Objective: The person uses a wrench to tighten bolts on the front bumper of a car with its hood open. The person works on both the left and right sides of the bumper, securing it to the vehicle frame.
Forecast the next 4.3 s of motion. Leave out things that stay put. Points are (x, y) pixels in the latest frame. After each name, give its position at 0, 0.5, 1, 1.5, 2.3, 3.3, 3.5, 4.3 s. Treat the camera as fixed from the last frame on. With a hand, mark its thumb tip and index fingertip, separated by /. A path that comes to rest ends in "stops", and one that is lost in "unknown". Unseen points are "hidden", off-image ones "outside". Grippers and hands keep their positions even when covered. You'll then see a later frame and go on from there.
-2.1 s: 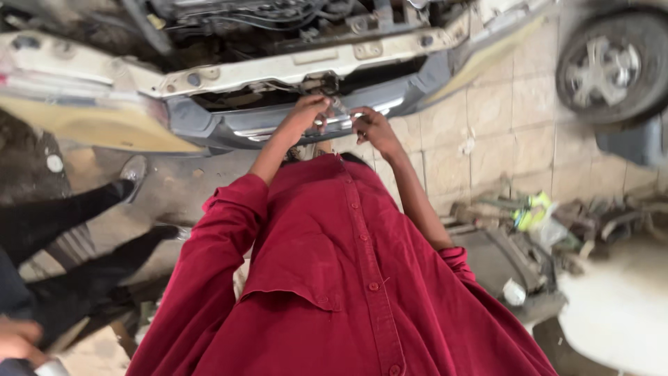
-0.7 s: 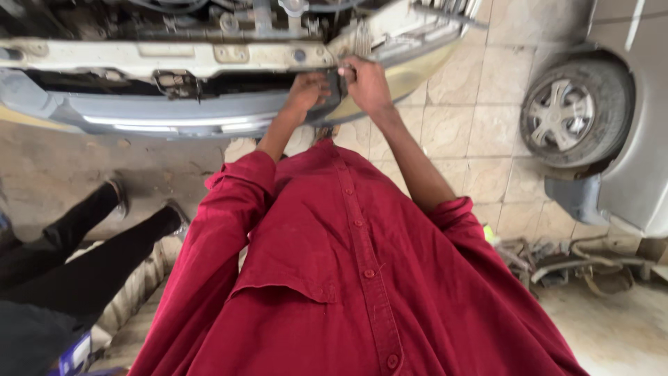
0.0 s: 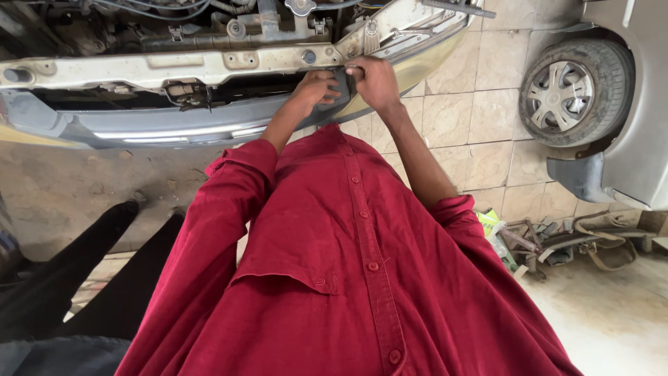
small silver wrench: (345, 70) (357, 67) (347, 69) (336, 67) (355, 60) (344, 68) (345, 67) (351, 71)
left hand: (329, 76)/(338, 69) (335, 70)/(339, 70) (339, 59)/(342, 64) (333, 60)/(343, 65) (339, 58)/(342, 60) (342, 58)/(351, 61) (341, 58)/(351, 62) (336, 59)/(349, 66)
right hand: (350, 69)/(347, 63) (367, 67)/(364, 62) (352, 71)/(348, 63) (341, 70)/(339, 65) (366, 62)/(363, 58) (350, 66)/(345, 62) (352, 68)/(348, 64) (357, 69)/(358, 66)

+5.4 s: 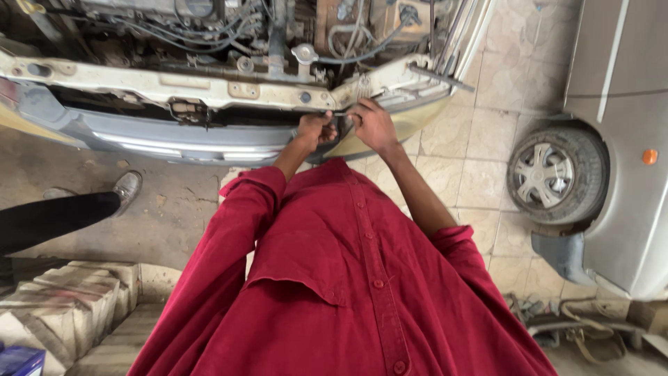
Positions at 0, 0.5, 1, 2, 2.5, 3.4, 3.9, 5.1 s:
small silver wrench: (342, 114) (340, 114) (342, 115) (329, 115) (354, 111) (343, 117) (335, 118) (358, 120)
left hand: (335, 105)/(336, 113) (331, 109)/(336, 112) (331, 112)/(335, 114) (336, 104)/(346, 106) (337, 108)/(343, 112) (335, 107)/(343, 115) (335, 111)/(344, 118) (338, 121)/(345, 118)
right hand: (350, 115)/(349, 112) (349, 114)/(346, 109) (350, 115)/(347, 111) (328, 111)/(323, 105) (362, 110)/(365, 106) (343, 116)/(346, 113) (335, 118)/(333, 114) (365, 118)/(367, 117)

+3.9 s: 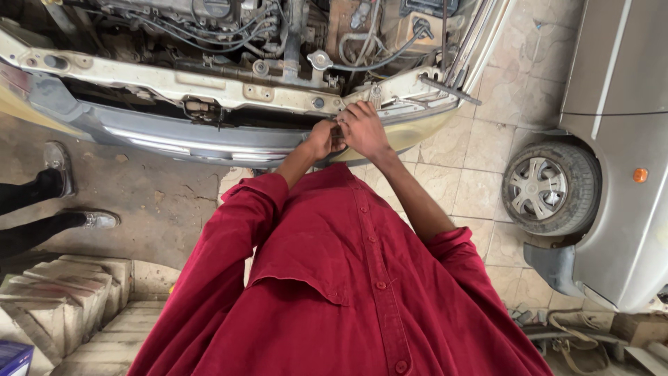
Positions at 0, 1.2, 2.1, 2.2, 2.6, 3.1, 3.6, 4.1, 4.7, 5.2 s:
small silver wrench: (339, 122) (361, 125) (362, 127) (360, 127) (355, 128) (358, 122) (359, 125) (346, 107) (336, 111) (335, 110)
left hand: (340, 115)/(348, 122) (341, 125)/(348, 122) (345, 118)/(348, 121) (343, 118)/(347, 122) (342, 119)/(345, 122) (344, 115)/(346, 117) (343, 114)/(344, 120) (338, 101)/(343, 103) (327, 118)/(340, 108) (331, 114)/(342, 109)
right hand: (340, 122)/(338, 118) (368, 124)/(370, 123) (365, 126)/(370, 123) (367, 127)/(371, 126) (362, 130)/(365, 129) (367, 124)/(370, 123) (369, 125)/(371, 125) (356, 108)/(356, 103) (340, 109)/(338, 105) (338, 108)/(337, 107)

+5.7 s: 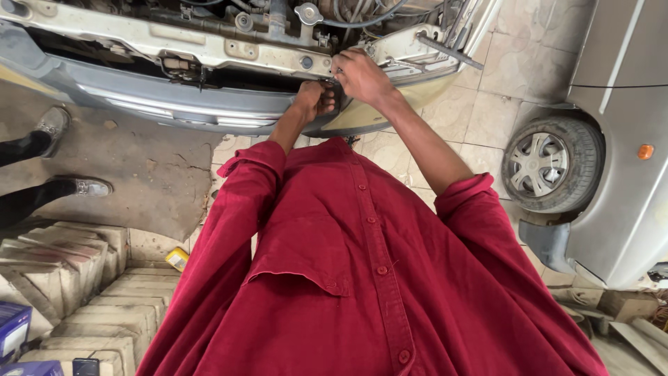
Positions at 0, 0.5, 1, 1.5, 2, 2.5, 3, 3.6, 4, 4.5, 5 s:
small silver wrench: (333, 79) (329, 81) (345, 82) (331, 82) (326, 80) (348, 83) (344, 83) (325, 79) (343, 80) (352, 86) (350, 82)
left hand: (327, 79)/(336, 79) (328, 81)/(339, 81) (330, 76)/(334, 79) (328, 81)/(339, 85) (334, 71)/(340, 78) (338, 70)/(346, 81) (330, 81)/(344, 84) (331, 74)/(341, 77) stops
right hand: (335, 72)/(333, 69) (336, 74)/(329, 70) (354, 81)/(349, 75) (337, 82)/(329, 75) (330, 77)/(322, 71) (359, 82)/(356, 82) (353, 82)/(352, 79) (326, 76)/(320, 66) (350, 82)/(352, 79) (360, 87)/(359, 85) (362, 84)/(359, 78)

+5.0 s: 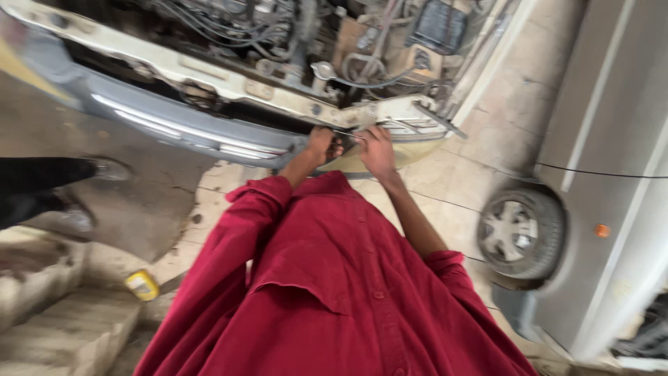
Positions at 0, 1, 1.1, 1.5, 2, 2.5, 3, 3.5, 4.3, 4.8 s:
small silver wrench: (348, 135) (331, 132) (334, 132) (345, 132) (337, 130) (333, 129) (335, 131) (328, 131) (347, 134) (318, 131)
left hand: (334, 127)/(337, 123) (332, 128)/(339, 129) (333, 128)/(340, 130) (331, 124)/(336, 130) (318, 115)/(336, 130) (321, 118)/(336, 132) (330, 128)/(337, 132) (331, 123)/(338, 129) (332, 122)/(339, 127) (307, 115)/(315, 123)
right hand: (359, 138)/(357, 133) (336, 132)/(333, 127) (340, 132)/(339, 128) (357, 134)/(355, 127) (347, 135)/(346, 129) (341, 129)/(338, 124) (340, 131)/(337, 127) (331, 128)/(328, 123) (356, 137)/(358, 135) (329, 138)/(323, 129)

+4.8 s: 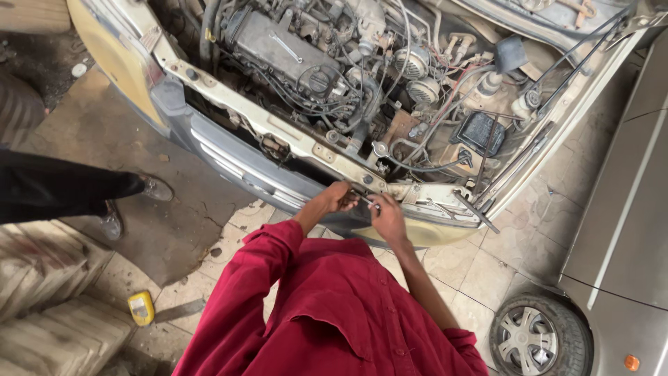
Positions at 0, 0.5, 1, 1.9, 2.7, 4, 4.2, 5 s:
small silver wrench: (364, 198) (337, 210) (298, 226) (234, 157) (211, 131) (235, 123) (239, 131) (242, 134)
left hand: (357, 183)/(362, 191) (330, 191)/(333, 198) (284, 207)/(289, 214) (198, 127)/(207, 130) (238, 127)/(239, 132) (249, 126)/(248, 134) (252, 127)/(251, 135) (236, 136)/(250, 139)
right hand: (373, 207)/(370, 198) (341, 216)/(343, 210) (304, 230)/(306, 225) (234, 165)/(235, 165) (212, 121)/(208, 122) (227, 111)/(237, 126) (233, 120)/(242, 122) (242, 131)/(243, 130)

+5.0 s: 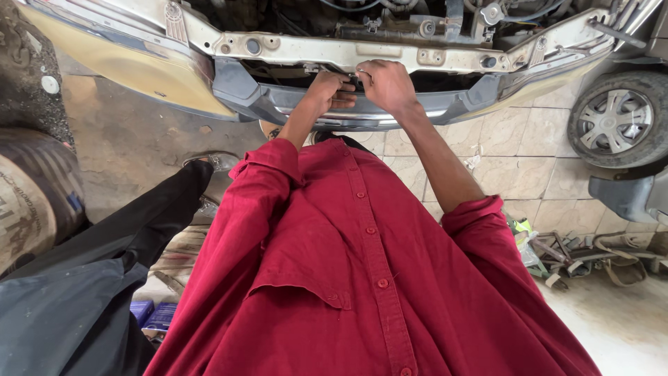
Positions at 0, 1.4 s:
small silver wrench: (353, 74) (456, 74)
right hand: (360, 72)/(359, 70) (445, 71)/(442, 72)

